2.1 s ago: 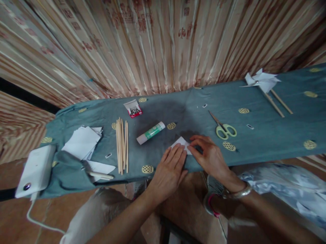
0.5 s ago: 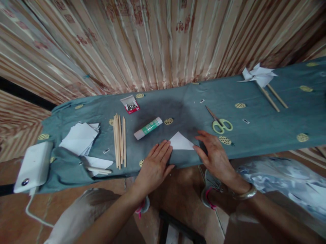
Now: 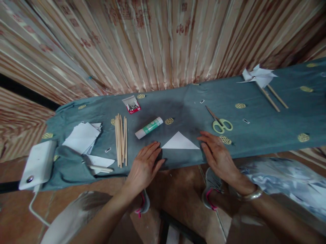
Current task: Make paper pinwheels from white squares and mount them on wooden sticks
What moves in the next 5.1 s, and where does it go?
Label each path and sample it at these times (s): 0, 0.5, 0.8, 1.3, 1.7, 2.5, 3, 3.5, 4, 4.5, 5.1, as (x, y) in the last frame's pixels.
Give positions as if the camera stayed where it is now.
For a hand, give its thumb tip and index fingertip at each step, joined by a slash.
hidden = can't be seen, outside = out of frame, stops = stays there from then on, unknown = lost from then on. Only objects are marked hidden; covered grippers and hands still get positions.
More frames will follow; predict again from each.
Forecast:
white paper square: (179, 142) (180, 142) (180, 143) (180, 143) (180, 147) (176, 149) stops
left hand: (164, 160)/(163, 150) (170, 152)/(173, 137) (171, 150)/(177, 135) (178, 153)/(183, 149) (177, 155)/(180, 154) (173, 159)/(173, 159) (171, 157)/(171, 147) (175, 167)/(179, 151) (175, 167)/(178, 151) (175, 168)/(178, 150) (176, 170)/(180, 152)
right hand: (203, 146)/(197, 140) (188, 148)/(187, 141) (188, 151)/(188, 153) (190, 155)/(186, 148) (199, 155)/(185, 148) (188, 150)/(186, 151) (183, 144)/(182, 146) (182, 142)/(182, 146) (182, 142)/(182, 146) (182, 142)/(181, 146) (182, 149)/(180, 142)

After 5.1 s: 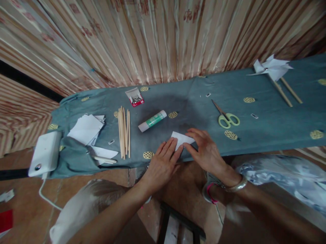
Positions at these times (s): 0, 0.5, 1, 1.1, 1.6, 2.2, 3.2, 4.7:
white paper square: (180, 140) (178, 141) (178, 141) (178, 142) (177, 138) (185, 132) (176, 101) (171, 106)
green-handled scissors: (224, 116) (224, 116) (224, 116) (224, 116) (224, 116) (224, 116) (211, 126) (198, 142)
left hand: (179, 163)/(183, 146) (164, 164)/(171, 152) (159, 164)/(166, 155) (160, 162)/(167, 155) (170, 141)/(172, 134) (186, 134)/(183, 138) (173, 104)/(171, 105) (168, 109)/(166, 111)
right hand: (185, 143)/(184, 136) (199, 139)/(195, 134) (198, 139)/(193, 133) (193, 142)/(190, 137) (193, 139)/(190, 140) (211, 128)/(207, 121) (218, 132)/(211, 127) (200, 153)/(188, 142)

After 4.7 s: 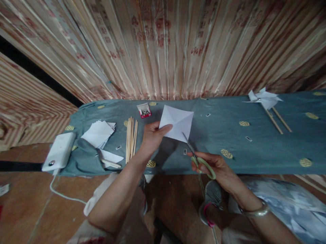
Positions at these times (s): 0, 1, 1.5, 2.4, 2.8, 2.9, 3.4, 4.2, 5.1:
white paper square: (176, 123) (177, 124) (178, 127) (180, 129) (180, 130) (180, 130) (180, 130) (171, 126) (187, 144)
green-handled scissors: (196, 157) (195, 158) (195, 158) (194, 157) (194, 157) (194, 157) (194, 157) (199, 159) (209, 140)
left hand: (173, 126)/(172, 126) (173, 127)/(172, 127) (175, 129)/(173, 130) (177, 132)/(174, 133) (177, 132)/(175, 134) (177, 132)/(175, 134) (177, 132)/(174, 134) (169, 128)/(168, 128) (184, 139)/(184, 140)
right hand: (197, 166)/(188, 155) (195, 167)/(189, 156) (195, 167)/(188, 157) (194, 166)/(188, 157) (194, 166)/(189, 157) (194, 166)/(189, 157) (194, 165)/(189, 156) (199, 168)/(193, 161) (198, 151)/(202, 141)

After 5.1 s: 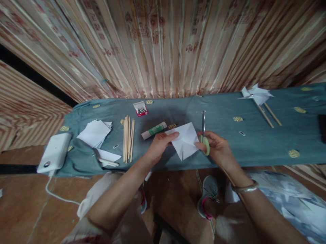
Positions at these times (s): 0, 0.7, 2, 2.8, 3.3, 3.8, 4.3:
white paper square: (183, 140) (178, 126) (169, 121) (168, 121) (168, 121) (171, 123) (172, 124)
green-handled scissors: (204, 136) (194, 131) (183, 153) stops
left hand: (180, 135)/(180, 136) (183, 135)/(180, 131) (172, 127)/(169, 126) (171, 127)/(168, 126) (171, 129)/(169, 128) (172, 132)/(170, 132) (173, 133)/(170, 133)
right hand: (193, 146)/(198, 136) (183, 137)/(189, 131) (179, 163)/(175, 155) (178, 163)/(175, 156) (178, 163)/(175, 156) stops

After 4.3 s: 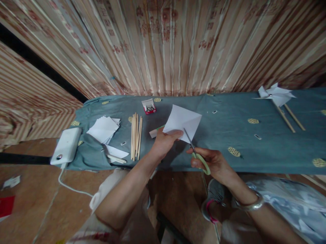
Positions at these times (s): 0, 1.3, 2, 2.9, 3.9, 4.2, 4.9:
white paper square: (182, 123) (184, 125) (185, 126) (184, 125) (177, 119) (176, 121) (195, 146)
green-handled scissors: (195, 152) (196, 152) (196, 153) (195, 152) (193, 154) (204, 148) (215, 133)
left hand: (184, 133)/(180, 132) (184, 134)/(181, 134) (184, 135)/(182, 134) (183, 135)/(181, 134) (179, 124)/(176, 122) (179, 124)/(175, 122) (195, 148)/(194, 145)
right hand: (190, 162)/(186, 154) (192, 162)/(188, 156) (191, 162)/(188, 156) (191, 162)/(188, 156) (188, 167)/(186, 159) (196, 155)/(195, 148) (200, 143)/(206, 134)

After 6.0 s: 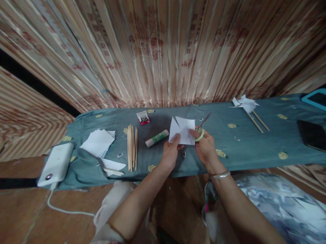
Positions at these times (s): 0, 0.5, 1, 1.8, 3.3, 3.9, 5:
white paper square: (182, 131) (169, 126) (173, 125) (173, 126) (175, 128) (175, 128) (177, 130)
green-handled scissors: (200, 129) (191, 145) (188, 149) stops
left hand: (182, 134)/(182, 136) (168, 128)/(168, 129) (170, 126)/(171, 129) (171, 128)/(172, 131) (172, 130)/(174, 133) (172, 130)/(174, 133) (173, 132)/(174, 134)
right hand: (189, 130)/(192, 130) (188, 146)/(183, 147) (185, 155)/(181, 154) (185, 157)/(181, 154) (183, 156)/(182, 155) stops

